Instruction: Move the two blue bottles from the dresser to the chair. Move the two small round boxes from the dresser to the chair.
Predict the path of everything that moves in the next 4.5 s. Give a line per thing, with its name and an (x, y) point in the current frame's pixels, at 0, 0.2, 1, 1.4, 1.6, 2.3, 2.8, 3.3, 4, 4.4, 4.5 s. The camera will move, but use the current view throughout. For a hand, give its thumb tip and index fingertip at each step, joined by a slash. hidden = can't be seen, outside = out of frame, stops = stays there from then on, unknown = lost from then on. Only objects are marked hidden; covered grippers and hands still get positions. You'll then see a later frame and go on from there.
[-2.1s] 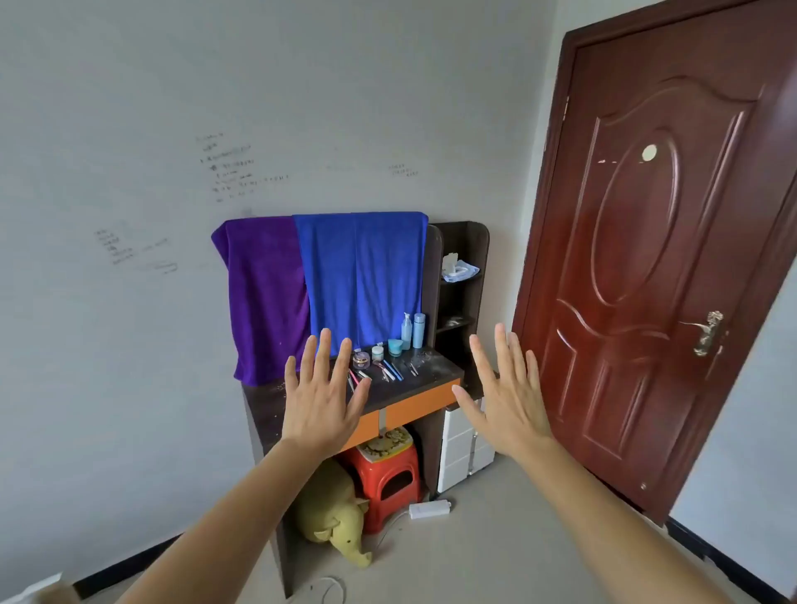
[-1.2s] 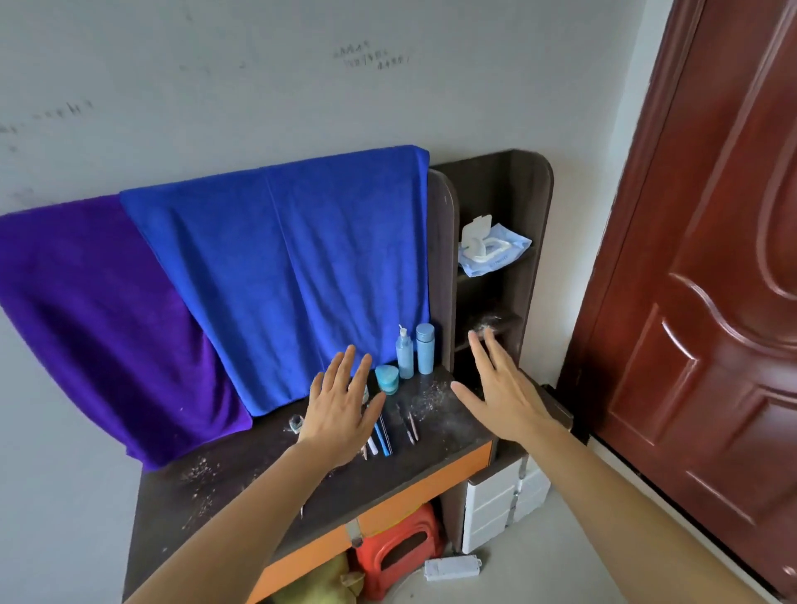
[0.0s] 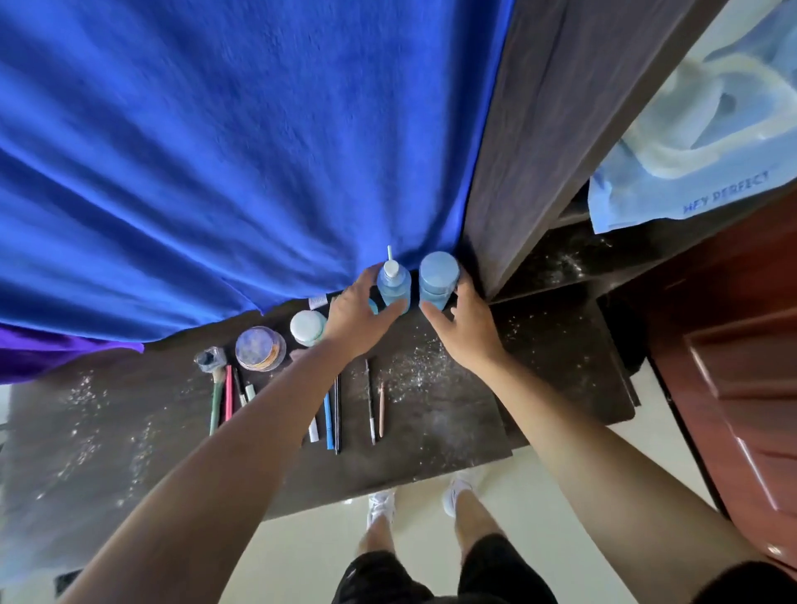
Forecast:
blue pump bottle: (394, 285) (394, 293) (736, 570) outside hidden hidden outside outside outside stops
blue bottle with flat cap: (437, 279) (436, 292) outside hidden hidden hidden outside outside outside stops
left hand: (403, 300)/(382, 267) (405, 309)/(385, 281) outside/(748, 549) unknown
right hand: (423, 303)/(451, 262) (419, 315)/(442, 286) outside unknown

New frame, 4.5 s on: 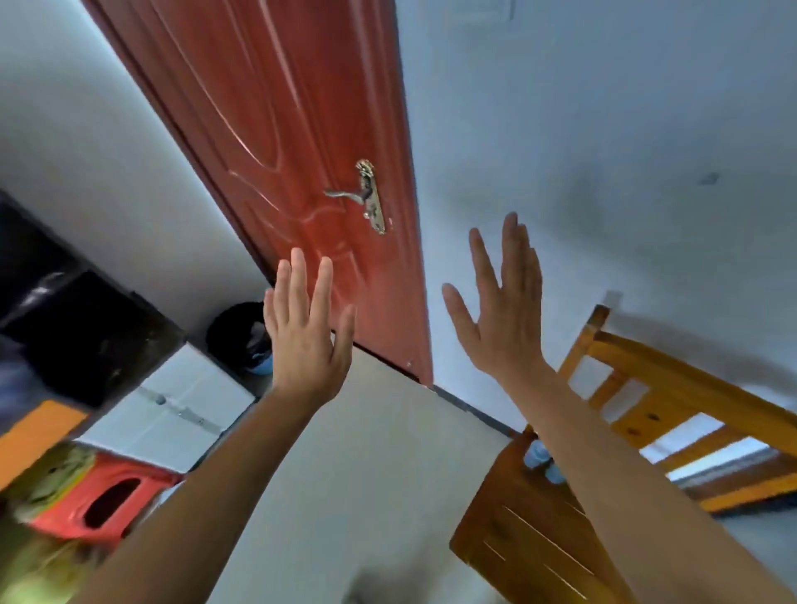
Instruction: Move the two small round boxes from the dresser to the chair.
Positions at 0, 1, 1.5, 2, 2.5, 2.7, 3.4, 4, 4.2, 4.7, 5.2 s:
round box with shiny rose-gold lid: outside outside outside outside outside outside outside outside outside (241, 462) (514, 428)
round teal box: outside outside outside outside outside outside outside outside (17, 501) (288, 584) (588, 547)
left hand: (345, 306)/(322, 262) outside outside outside outside outside outside outside outside/(10, 393) (250, 493)/(267, 434) (517, 456)/(540, 409)
right hand: (452, 279)/(480, 229) outside outside outside outside outside outside outside outside/(59, 477) (264, 559)/(336, 564) (553, 522)/(633, 549)

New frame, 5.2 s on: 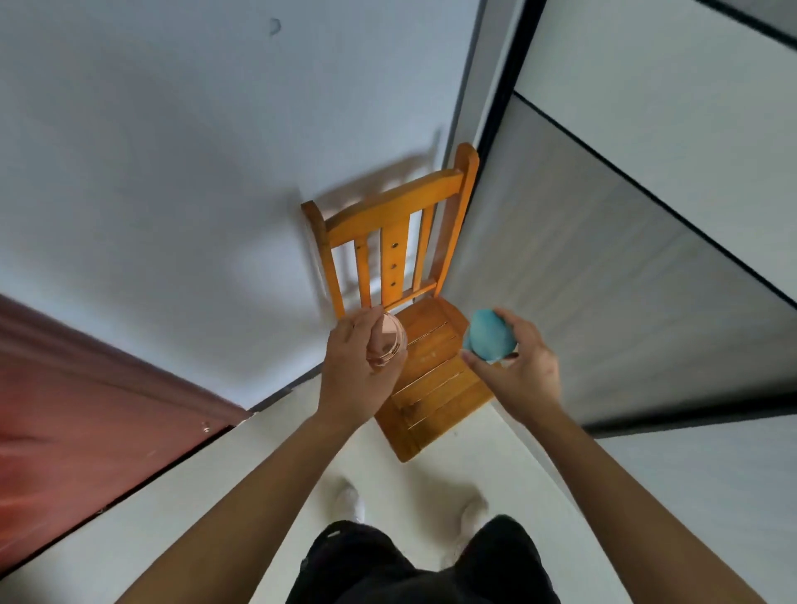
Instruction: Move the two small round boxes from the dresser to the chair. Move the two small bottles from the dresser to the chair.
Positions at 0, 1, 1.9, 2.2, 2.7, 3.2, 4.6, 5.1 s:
round box with shiny rose-gold lid: (385, 339) (393, 372) (384, 376) stops
round teal box: (489, 336) (422, 346) (404, 357) stops
left hand: (406, 350)/(380, 307) (408, 371)/(384, 359) (380, 336)/(354, 325) (351, 389)/(288, 383) unknown
right hand: (464, 352)/(497, 309) (416, 360)/(416, 333) (412, 308)/(407, 283) (383, 274)/(357, 225) unknown

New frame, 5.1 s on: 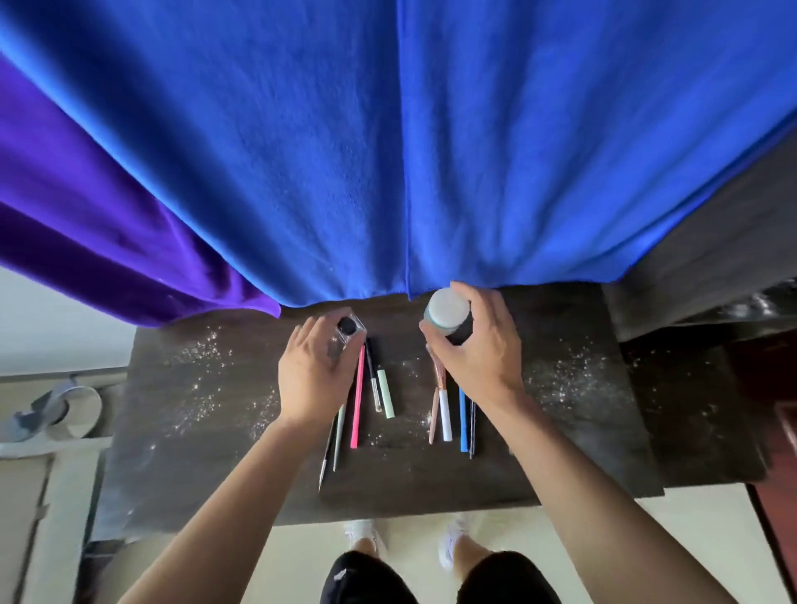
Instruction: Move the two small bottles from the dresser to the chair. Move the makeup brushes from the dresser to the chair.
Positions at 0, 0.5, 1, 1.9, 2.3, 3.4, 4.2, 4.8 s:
small square glass bottle with black cap: (347, 328) (439, 308) hidden hidden hidden outside outside hidden
small jar with white lid: (447, 311) (619, 387) hidden hidden hidden outside outside hidden
left hand: (360, 334)/(349, 314) (454, 335)/(452, 293) unknown
right hand: (426, 326)/(454, 287) (561, 404)/(668, 358) unknown

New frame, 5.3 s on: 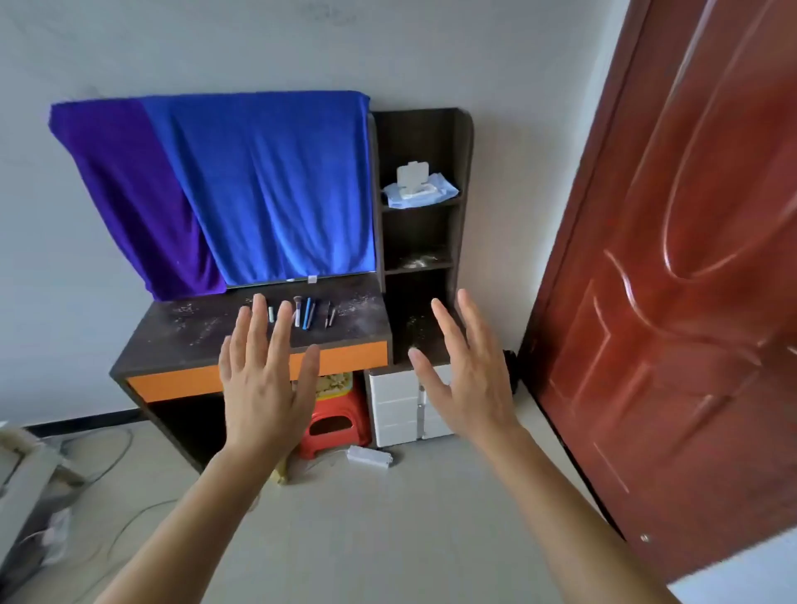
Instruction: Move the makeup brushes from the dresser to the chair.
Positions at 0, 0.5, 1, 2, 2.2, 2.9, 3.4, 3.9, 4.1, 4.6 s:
green and pink makeup brushes: hidden (252, 320) (252, 320) (252, 320) (253, 319) (242, 273) (295, 255) (364, 348) (427, 459) outside
white and rose-gold makeup brushes: (298, 313) (298, 313) (298, 313) (298, 313) (292, 316) (292, 281) (319, 285) (357, 422) (414, 586) outside
left hand: (309, 350)/(283, 310) (237, 301)/(214, 282) (232, 263)/(214, 253) (252, 313)/(244, 313) (249, 316)/(244, 316) (241, 271)/(239, 269) (287, 258)/(286, 251) (345, 352)/(350, 348) (400, 465)/(409, 458) outside
right hand: (417, 349)/(440, 300) (316, 293)/(329, 266) (286, 254)/(292, 236) (283, 306)/(295, 306) (284, 313)/(293, 314) (284, 278)/(286, 278) (303, 286)/(301, 284) (340, 411)/(340, 416) (393, 565)/(392, 575) outside

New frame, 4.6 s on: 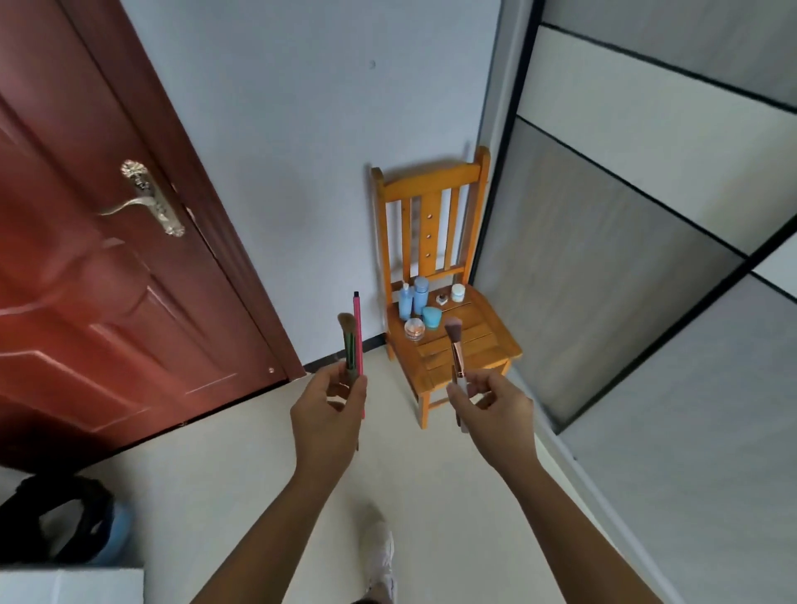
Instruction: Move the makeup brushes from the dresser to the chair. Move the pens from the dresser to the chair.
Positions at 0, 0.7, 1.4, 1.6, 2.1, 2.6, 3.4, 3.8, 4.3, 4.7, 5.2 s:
green and pink makeup brushes: (355, 355) (446, 231) (459, 309) (453, 316) (453, 319) (453, 319) hidden hidden hidden hidden hidden
white and rose-gold makeup brushes: (460, 370) (501, 242) (476, 299) (466, 308) (465, 317) (465, 317) hidden hidden hidden hidden hidden
left hand: (361, 378)/(357, 366) (452, 235)/(441, 234) (464, 310)/(457, 312) (457, 317)/(450, 318) (451, 312)/(440, 314) (383, 212)/(358, 204) unknown
right hand: (450, 385)/(460, 380) (497, 244)/(501, 246) (474, 298)/(477, 300) (464, 309)/(466, 311) (465, 304)/(470, 299) (430, 196)/(429, 180) (179, 408)/(62, 345) unknown

